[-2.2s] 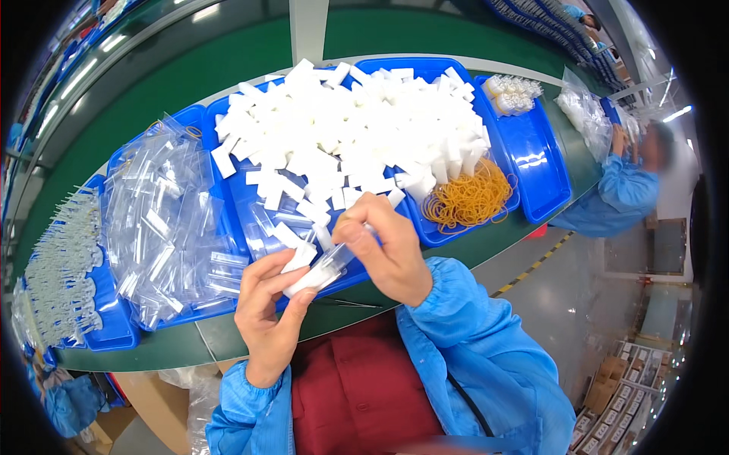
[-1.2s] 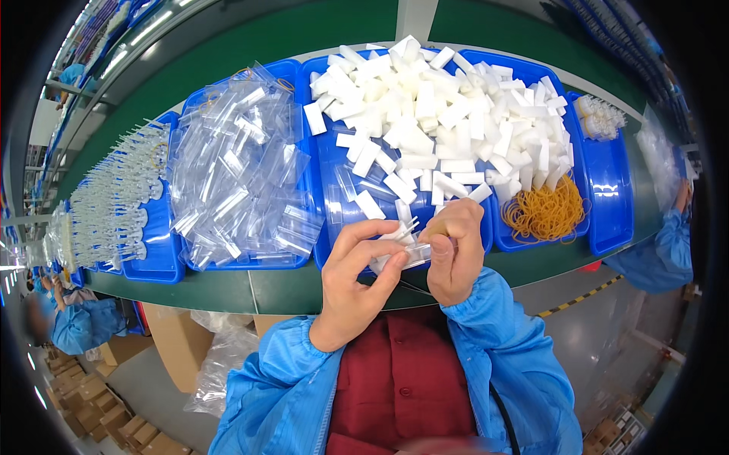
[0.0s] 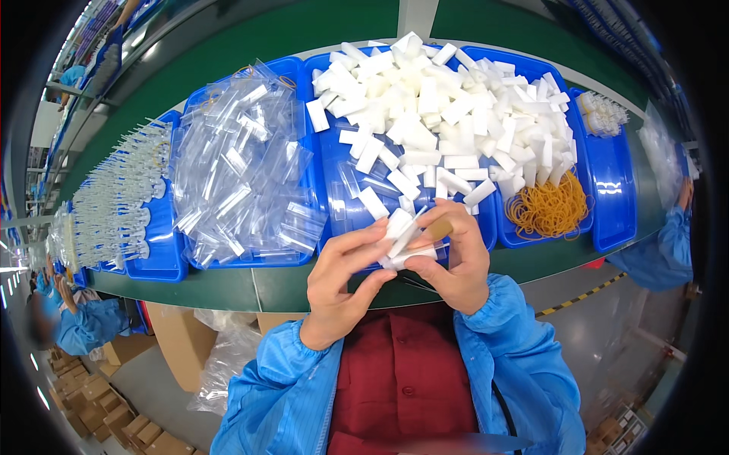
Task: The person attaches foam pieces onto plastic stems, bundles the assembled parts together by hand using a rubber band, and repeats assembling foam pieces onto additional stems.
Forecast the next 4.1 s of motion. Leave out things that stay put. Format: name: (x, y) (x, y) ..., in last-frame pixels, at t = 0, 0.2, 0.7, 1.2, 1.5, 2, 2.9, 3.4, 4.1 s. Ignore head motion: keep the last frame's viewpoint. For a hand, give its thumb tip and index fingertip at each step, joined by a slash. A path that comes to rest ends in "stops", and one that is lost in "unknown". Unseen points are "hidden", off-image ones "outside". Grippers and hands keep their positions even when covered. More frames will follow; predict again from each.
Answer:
foam wedge and stem assembly: (403, 241) (400, 241) (396, 235) (312, 224) (316, 227) (364, 236) (394, 237) (381, 234) (387, 241)
clear plastic sleeve: (415, 256) (414, 255) (405, 247) (332, 234) (335, 238) (380, 253) hidden hidden hidden
clear plastic sleeve: hidden hidden hidden hidden hidden (418, 209) (435, 229) (414, 218) (414, 239)
left hand: (397, 272)/(394, 244) (391, 274)/(379, 237) (387, 268)/(386, 239) (313, 244)/(296, 223) (316, 246)/(298, 221) (364, 257)/(356, 235) (389, 252)/(384, 232) (377, 244)/(376, 225) (387, 252)/(384, 233)
right hand: (405, 265)/(422, 234) (409, 263)/(423, 230) (412, 255)/(418, 230) (401, 225)/(397, 206) (367, 252)/(353, 241) (427, 205)/(429, 158) (435, 222)/(443, 203) (420, 225)/(419, 205) (412, 246)/(414, 227)

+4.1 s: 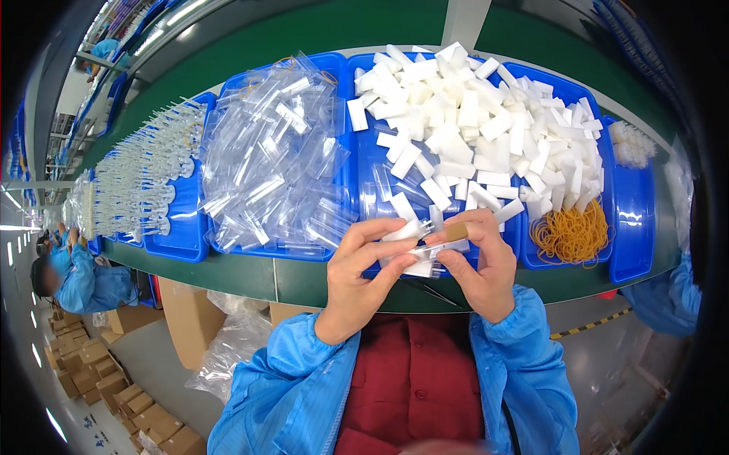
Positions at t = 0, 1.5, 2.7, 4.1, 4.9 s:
foam wedge and stem assembly: (412, 247) (425, 263) (416, 244) stops
clear plastic sleeve: (440, 248) (441, 275) hidden hidden hidden
left hand: (411, 258)/(411, 239) (417, 286)/(421, 247) (407, 268)/(405, 241) (416, 261)/(413, 241) (414, 263)/(414, 243)
right hand: (437, 254)/(441, 236) (442, 286)/(435, 261) (457, 241)/(467, 199) (447, 251)/(468, 219) (442, 253)/(456, 226)

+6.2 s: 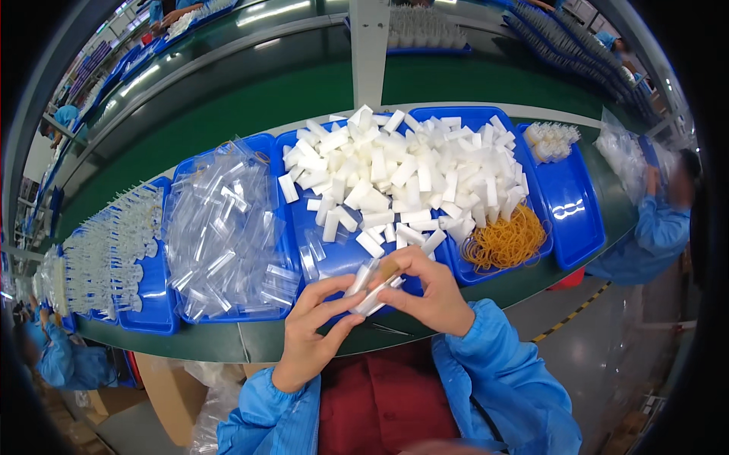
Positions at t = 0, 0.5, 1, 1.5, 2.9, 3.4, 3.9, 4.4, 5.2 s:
foam wedge and stem assembly: (369, 289) (371, 289) (358, 290) (359, 319) (368, 296) (374, 289) (347, 278) (337, 273) (385, 315)
yellow rubber band: hidden hidden hidden hidden (483, 255) (407, 275) (396, 288) (380, 266) (407, 284)
left hand: (360, 318)/(361, 290) (359, 316)/(354, 289) (361, 300)/(361, 263) (394, 343)/(385, 321) (405, 295)/(385, 277) (399, 304)/(393, 294) (390, 285)/(370, 276) (380, 288)/(366, 281) (420, 325)/(410, 292)
right hand: (383, 295)/(384, 273) (383, 302)/(386, 253) (383, 313)/(378, 260) (381, 357)/(370, 295) (456, 246)/(462, 237) (388, 297)/(396, 245) (458, 272)/(463, 269) (452, 286)/(460, 294) (420, 247)/(426, 193)

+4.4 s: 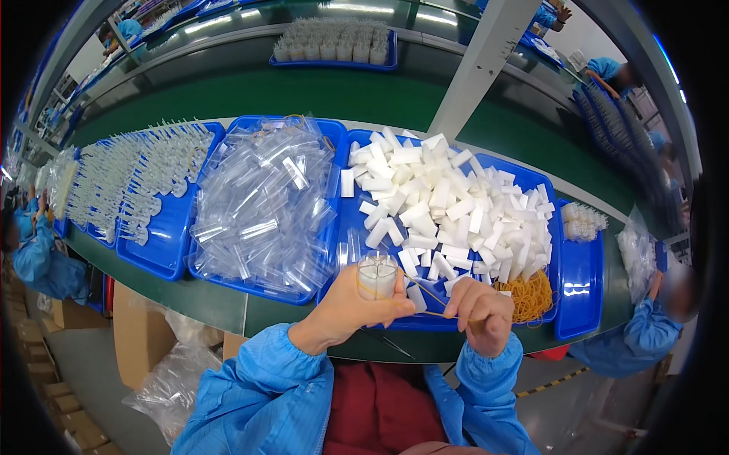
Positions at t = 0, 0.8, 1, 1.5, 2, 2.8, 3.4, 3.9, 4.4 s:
foam wedge and stem assembly: (377, 280) (405, 331) (402, 310) (420, 294) (413, 318) (416, 308) (436, 317) (434, 331) (492, 311)
yellow rubber band: (417, 286) (433, 309) (391, 310) (416, 293) (414, 322) (415, 319) (433, 318) (435, 327) hidden
left hand: (414, 305)/(400, 295) (432, 350)/(436, 317) (406, 314)/(397, 235) (411, 325)/(403, 257) (401, 350)/(407, 282) (405, 331)/(408, 311) (423, 349)/(421, 302) (420, 357)/(438, 301) (422, 356)/(443, 294)
right hand: (474, 322)/(474, 331) (455, 280)/(472, 235) (389, 335)/(411, 276) (412, 311)/(439, 277) (418, 347)/(423, 288) (416, 329)/(426, 280) (437, 331)/(447, 274) (440, 357)/(452, 305) (493, 317)/(507, 279)

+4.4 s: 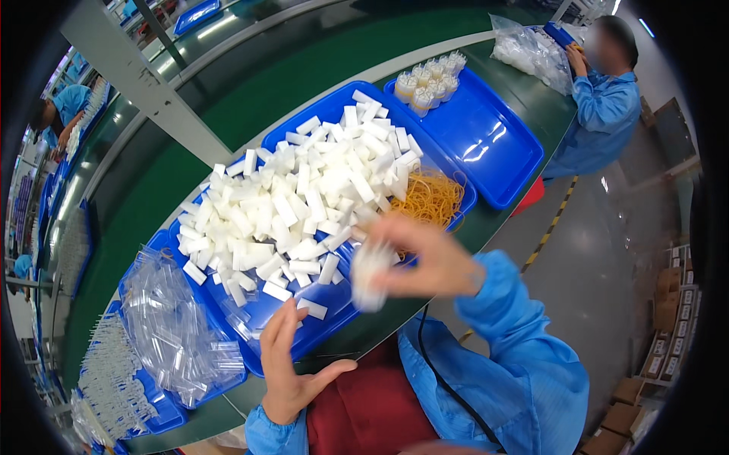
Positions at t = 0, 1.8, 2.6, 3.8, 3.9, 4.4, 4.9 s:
white pronged plastic stem: hidden (138, 370) (282, 358) (275, 349) (273, 347) (273, 342) (292, 342)
white foam wedge: hidden (312, 301) (286, 301) (281, 339) (276, 339) (278, 337) (299, 338)
white foam wedge: hidden (288, 317) (288, 317) (288, 317) (287, 314) (274, 298) (290, 315)
left hand: (351, 357)/(302, 309) (145, 376)/(138, 372) (295, 379)/(273, 373) (289, 366)/(273, 364) (285, 364)/(269, 360) (288, 366)/(280, 353) (305, 373)/(304, 354)
right hand: (377, 280)/(361, 232) (322, 303)/(303, 295) (286, 288)/(279, 273) (302, 307)/(295, 293) (302, 313)/(291, 298) (276, 302)/(272, 278) (286, 296)/(281, 287)

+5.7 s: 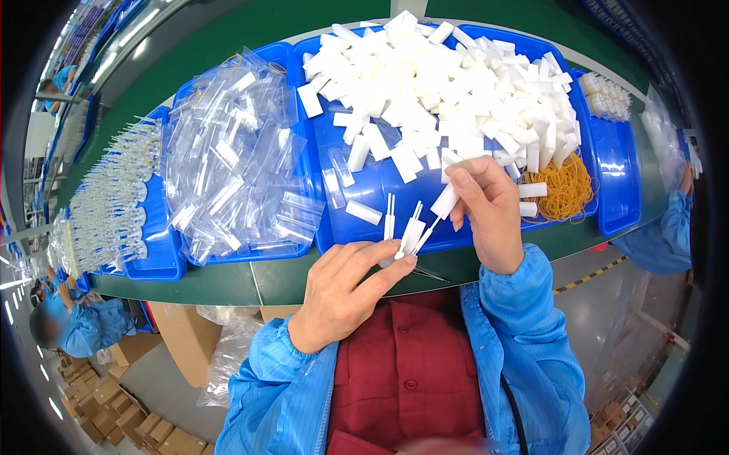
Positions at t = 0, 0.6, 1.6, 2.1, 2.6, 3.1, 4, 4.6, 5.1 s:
white pronged plastic stem: (406, 237) (402, 236) (340, 224) (383, 239) (397, 237) (385, 238) (398, 244) (395, 252) (385, 236)
white foam wedge: (412, 235) (412, 235) (345, 215) (385, 228) hidden hidden hidden hidden hidden
white foam wedge: (447, 200) (437, 213) (355, 216) (399, 235) hidden hidden hidden hidden hidden
white foam wedge: hidden hidden hidden (438, 166) (412, 231) (392, 235) hidden hidden hidden
white foam wedge: hidden hidden hidden (394, 180) (394, 180) (394, 180) (422, 196) (413, 254) (395, 232)
left hand: (389, 276)/(409, 257) (388, 270)/(407, 254) (341, 249)/(330, 233) (371, 265)/(382, 248) (389, 269)/(403, 253) (378, 264)/(372, 248) (385, 281)/(404, 270) (387, 271)/(382, 259) (380, 264)/(378, 249)
right hand: (455, 172)/(448, 175) (444, 187)/(440, 187) (377, 219)/(372, 204) (435, 167)/(430, 143) (416, 208)/(416, 197) (423, 199)/(423, 184) (437, 190)/(429, 169) (411, 265)/(411, 242) (486, 195)/(479, 175)

